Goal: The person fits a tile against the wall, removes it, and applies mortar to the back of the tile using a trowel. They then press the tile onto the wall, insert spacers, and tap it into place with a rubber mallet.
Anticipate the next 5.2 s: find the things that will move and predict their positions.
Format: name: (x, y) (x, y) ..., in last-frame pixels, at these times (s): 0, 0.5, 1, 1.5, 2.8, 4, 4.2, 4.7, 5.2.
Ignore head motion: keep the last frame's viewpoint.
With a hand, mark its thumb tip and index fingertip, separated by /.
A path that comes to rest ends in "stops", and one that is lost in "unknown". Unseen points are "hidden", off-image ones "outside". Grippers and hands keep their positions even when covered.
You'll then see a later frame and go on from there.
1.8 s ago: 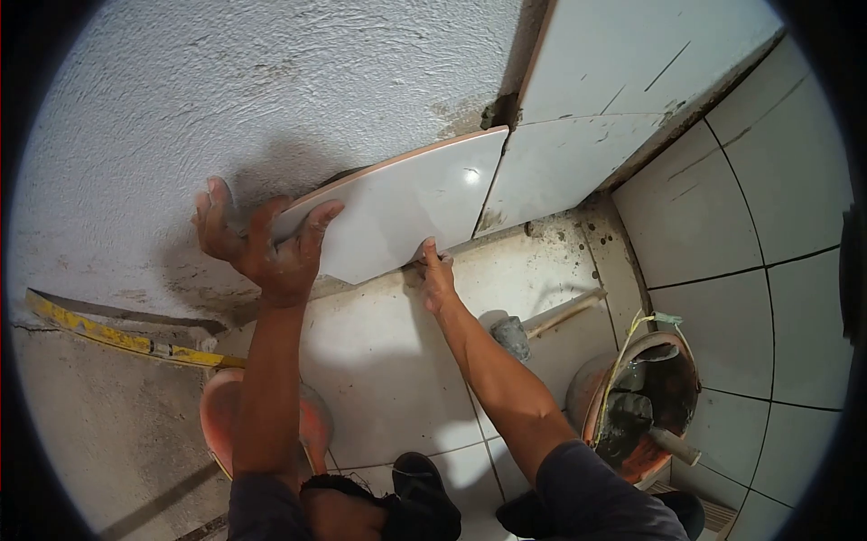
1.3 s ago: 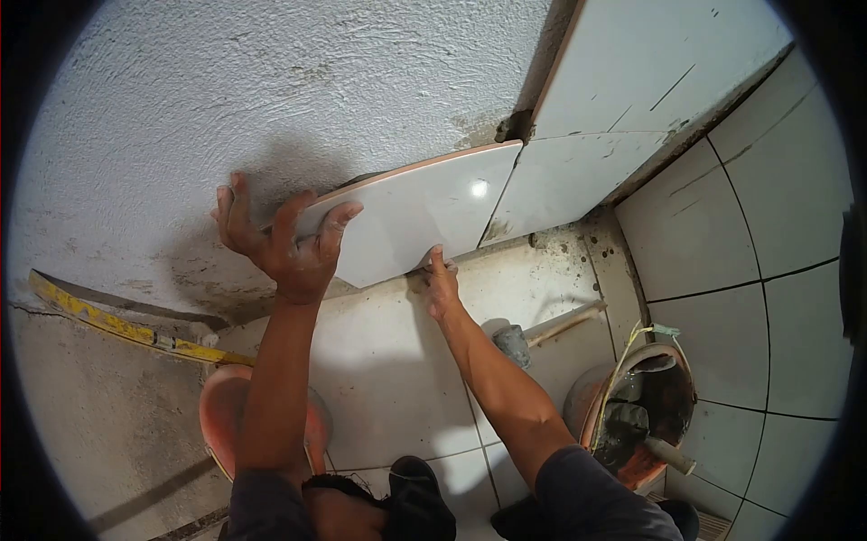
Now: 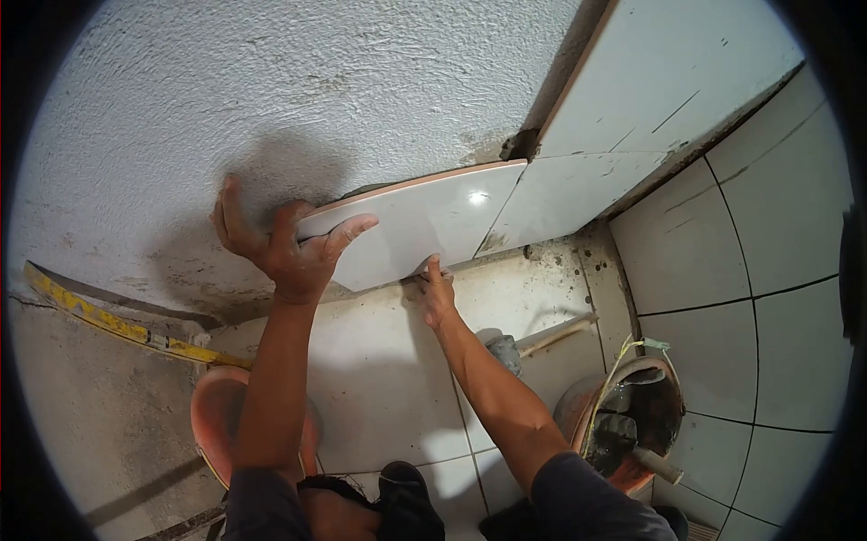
white ceramic wall tile: (415, 223) (417, 222) (415, 224) (427, 221) (424, 221) (436, 222) (438, 213) stops
orange bucket of dry cement: (233, 422) (233, 422) (233, 422) (233, 422) (233, 422) (233, 422) (233, 422) (233, 422) (260, 492)
left hand: (375, 222)/(305, 215) (376, 221)/(310, 211) (372, 219)/(305, 213) (362, 218)/(301, 219) (351, 232)/(303, 231) (360, 227)/(310, 225) (351, 235)/(308, 221) (226, 376)/(207, 355) (253, 450)/(239, 430)
right hand: (431, 255)/(432, 266) (432, 254)/(431, 267) (431, 254)/(430, 266) (436, 255)/(421, 266) (439, 250)/(433, 258) (436, 252)/(429, 252) (452, 245)/(429, 255) (445, 245)/(437, 249) (438, 248)/(437, 253)

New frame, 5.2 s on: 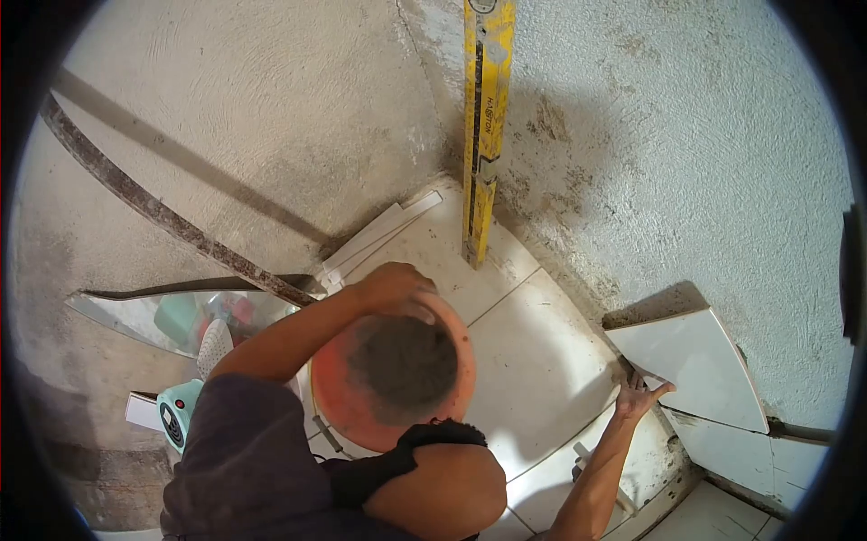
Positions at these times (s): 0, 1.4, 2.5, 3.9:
orange bucket of dry cement: (394, 365) (416, 341) stops
long white tile strips: (379, 237) (437, 269) (426, 270) (549, 317)
left hand: (426, 326)/(430, 296) (435, 281)/(441, 259) (447, 201)/(445, 184) (576, 345)/(590, 330)

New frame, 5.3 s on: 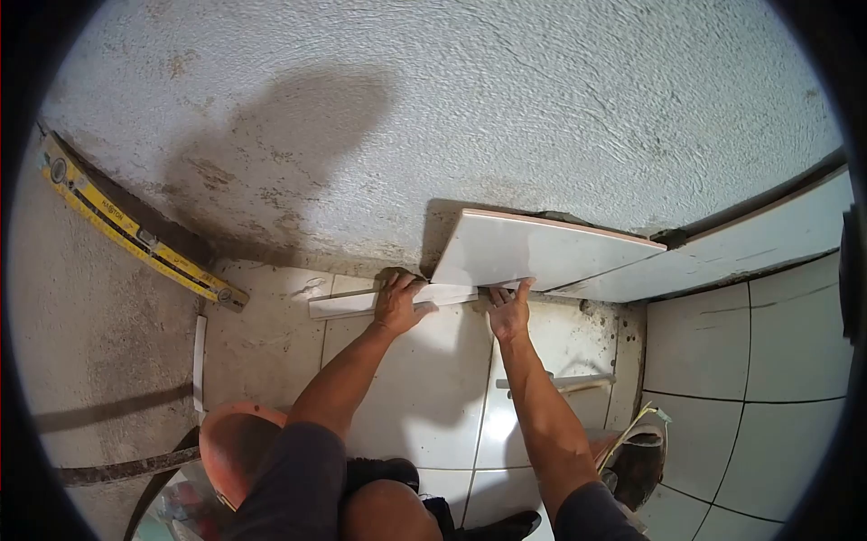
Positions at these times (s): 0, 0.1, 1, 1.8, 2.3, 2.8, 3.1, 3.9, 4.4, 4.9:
white ceramic wall tile: (535, 253) (538, 254) (517, 251) (510, 243) (530, 247) (532, 248) (534, 248) (544, 246) (569, 266) (563, 261)
long white tile strips: (386, 300) (388, 299) (395, 294) (429, 299) stops
left hand: (433, 307)/(425, 285) (433, 307)/(426, 284) (436, 306)/(427, 281) (431, 261)/(417, 240) (520, 224)/(497, 196) (535, 230)/(496, 194) (533, 225)/(497, 194) (525, 222)/(491, 193) (520, 217)/(491, 188) (522, 214)/(489, 189)
right hand: (532, 277)/(511, 280) (531, 278)/(509, 274) (526, 276)/(509, 279) (527, 277)/(510, 280) (528, 277)/(515, 290) (526, 277)/(512, 291) (529, 279)/(512, 290) (538, 285)/(533, 299) (568, 248)/(587, 267) (567, 245)/(582, 265)

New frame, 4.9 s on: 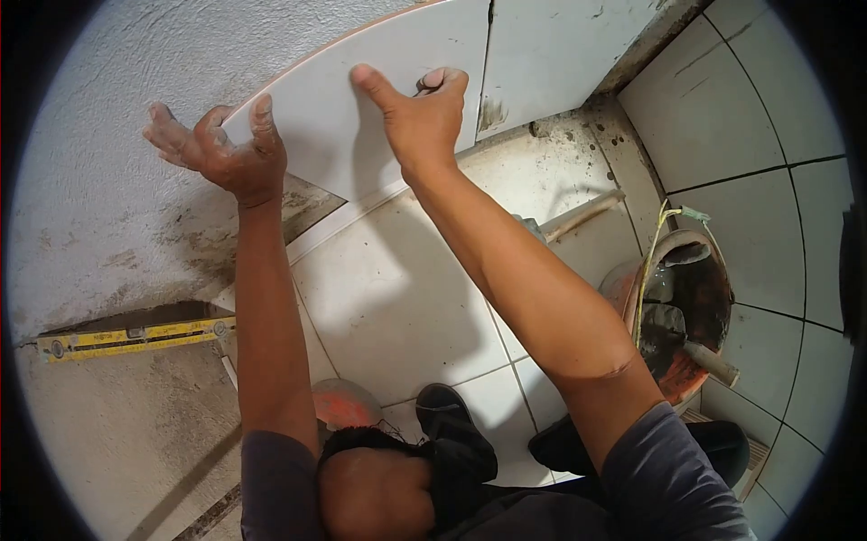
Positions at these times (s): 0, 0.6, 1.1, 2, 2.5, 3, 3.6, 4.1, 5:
white ceramic wall tile: (373, 95) (379, 109) (390, 108) (381, 103) (383, 103) (386, 102) (385, 106) (389, 105) (383, 100)
left hand: (266, 99)/(231, 108) (277, 99)/(226, 108) (295, 100)/(231, 111) (290, 94)/(229, 107) (301, 92)/(235, 105) stops
right hand: (358, 78)/(426, 83) (437, 150)/(447, 163) (435, 143)/(440, 156) (428, 144)/(439, 158) (425, 140)/(445, 161) (425, 137)/(435, 158) stops

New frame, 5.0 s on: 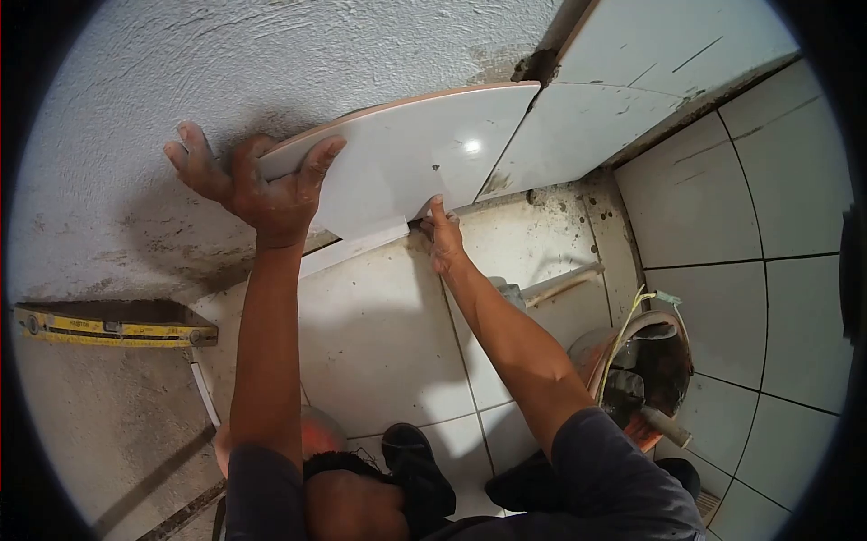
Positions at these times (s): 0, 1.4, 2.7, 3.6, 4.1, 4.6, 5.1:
white ceramic wall tile: (404, 157) (406, 158) (398, 166) (405, 163) (384, 210) (373, 185) (401, 166)
long white tile strips: (333, 253) (333, 253) (333, 253) (333, 253) (333, 253) (321, 265) (303, 265)
small grey tile shard: hidden hidden hidden (439, 299) (433, 172) (429, 95) hidden
left hand: (345, 151)/(269, 141) (352, 151)/(278, 144) (354, 148)/(276, 144) (347, 149)/(272, 132) (299, 200)/(234, 192) (338, 259)/(309, 242) (306, 216)/(254, 213)
right hand: (433, 193)/(436, 211) (436, 195)/(436, 211) (418, 222)/(430, 214) (424, 312)/(442, 284) (428, 183)/(432, 154) (456, 119)/(450, 91) (413, 218)/(442, 219)

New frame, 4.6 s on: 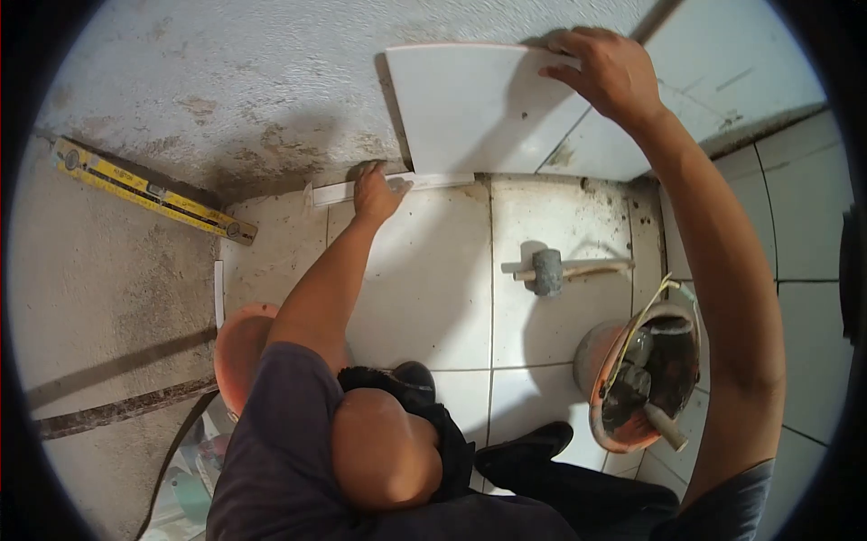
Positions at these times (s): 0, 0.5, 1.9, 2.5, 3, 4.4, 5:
white ceramic wall tile: (481, 105) (491, 114) (508, 106) (494, 108) (489, 109) (506, 99) (505, 101)
left hand: (406, 184)/(383, 162) (422, 108)/(376, 94) (451, 66)/(395, 72) (448, 70)/(375, 50) (446, 73)/(372, 50) (442, 50)/(415, 33) (433, 54)/(416, 35)
right hand: (563, 69)/(563, 49) (496, 152)/(512, 170) (534, 98)/(524, 123) (530, 99)/(529, 129) (529, 94)/(528, 142) (522, 88)/(550, 137) (501, 206)/(499, 203)

